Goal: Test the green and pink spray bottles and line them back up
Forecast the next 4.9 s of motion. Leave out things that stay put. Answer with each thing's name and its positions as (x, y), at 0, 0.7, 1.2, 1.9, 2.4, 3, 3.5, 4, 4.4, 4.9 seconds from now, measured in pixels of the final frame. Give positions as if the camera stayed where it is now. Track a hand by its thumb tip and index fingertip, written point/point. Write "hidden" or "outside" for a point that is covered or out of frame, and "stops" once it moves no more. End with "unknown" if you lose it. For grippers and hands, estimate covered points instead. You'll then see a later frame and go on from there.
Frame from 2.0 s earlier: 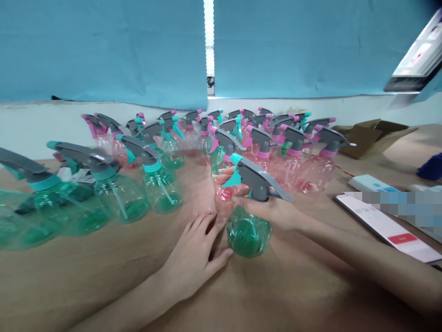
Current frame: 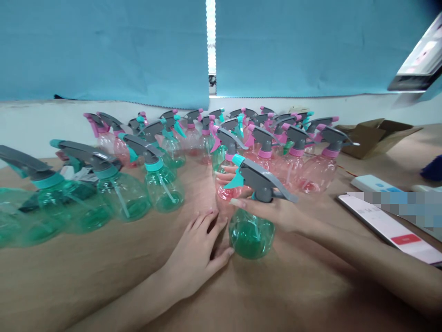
green spray bottle: (253, 219) (253, 218) (253, 218) (253, 218) (258, 221) (254, 220) (254, 219) (250, 216) (236, 210) (196, 186)
left hand: (231, 251)/(228, 226) (232, 251)/(229, 225) (231, 251)/(229, 224) (231, 251)/(229, 225) (231, 250)/(228, 222) (231, 251)/(229, 224) (234, 256)/(230, 221) (231, 248)/(228, 223) (204, 255)/(206, 230) (187, 257)/(192, 237)

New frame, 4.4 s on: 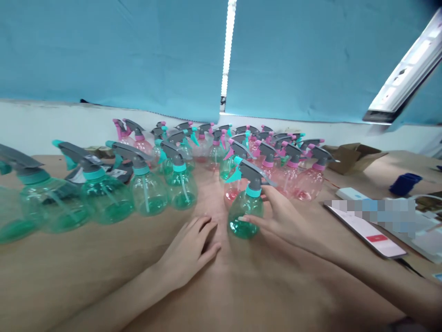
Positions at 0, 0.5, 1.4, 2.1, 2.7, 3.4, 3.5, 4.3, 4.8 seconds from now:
green spray bottle: (248, 205) (212, 186) (212, 179) stops
pink spray bottle: (235, 180) (235, 180) (235, 180) (244, 187) (286, 225) (291, 211) (286, 205) (273, 196) (272, 198)
left hand: (218, 244)/(219, 224) (203, 245)/(206, 230) (203, 244)/(206, 228) (222, 236)/(227, 221) (286, 254)/(273, 208) (260, 247)/(259, 210) (249, 246)/(250, 212) (246, 244)/(246, 218) (246, 243)/(246, 219)
right hand: (244, 218)/(250, 194) (207, 192)/(218, 166) (248, 184)/(251, 178) (240, 190)/(247, 176) (284, 225)/(274, 187) (276, 193)/(271, 190) (271, 189)/(269, 186) (262, 183)/(260, 174) (259, 188)/(259, 172)

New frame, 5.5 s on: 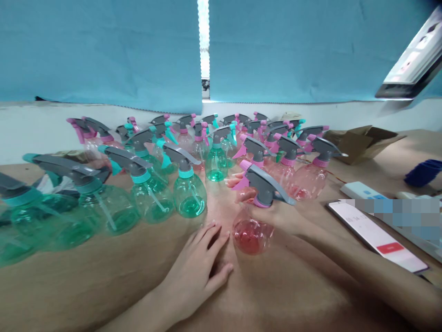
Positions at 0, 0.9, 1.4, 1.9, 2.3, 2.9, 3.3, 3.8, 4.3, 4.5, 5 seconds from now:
right hand: (245, 206)/(246, 197) (244, 205)/(234, 183) (248, 204)/(245, 200) (251, 209)/(241, 195) (245, 204)/(240, 195) (243, 205)/(232, 188) (243, 204)/(236, 195) (244, 204)/(248, 205) (251, 207)/(243, 200) (249, 207)/(243, 200) (243, 207)/(234, 194)

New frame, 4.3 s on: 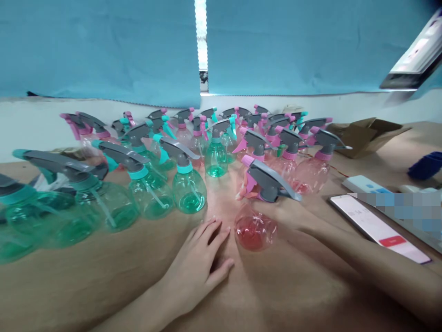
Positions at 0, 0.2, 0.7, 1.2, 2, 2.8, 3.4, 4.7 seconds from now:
right hand: (251, 202)/(243, 195) (249, 202)/(243, 195) (243, 202)/(234, 190) (241, 201)/(238, 195) (243, 200)/(241, 185) (248, 200)/(246, 194) (252, 204)/(247, 193) (241, 201)/(235, 189)

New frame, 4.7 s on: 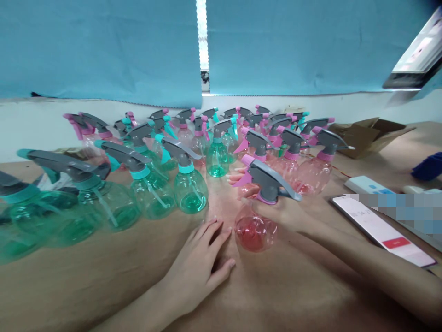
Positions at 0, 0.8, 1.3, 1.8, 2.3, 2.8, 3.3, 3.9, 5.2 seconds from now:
pink spray bottle: (258, 216) (258, 216) (259, 217) (258, 217) (257, 218) (256, 220) (255, 218) (227, 191) (223, 177)
right hand: (243, 201)/(237, 189) (247, 200)/(249, 197) (250, 202)/(250, 198) unknown

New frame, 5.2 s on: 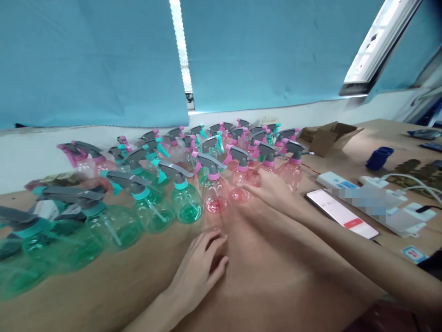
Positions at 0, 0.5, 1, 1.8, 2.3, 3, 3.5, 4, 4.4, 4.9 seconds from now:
pink spray bottle: (242, 182) (247, 189) (264, 225) (276, 230) (266, 217) (249, 209) stops
left hand: (222, 258)/(229, 241) (237, 236)/(240, 221) (266, 248)/(250, 212) (265, 260)/(259, 222) (235, 257)/(237, 230) (229, 253)/(230, 230) stops
right hand: (243, 183)/(250, 173) (243, 190)/(250, 174) (268, 227)/(273, 212) (263, 214)/(257, 202) (249, 204)/(254, 206) (236, 197)/(236, 199) (233, 198)/(228, 197) (233, 199)/(229, 190) (233, 199)/(224, 186) (234, 198)/(229, 183)

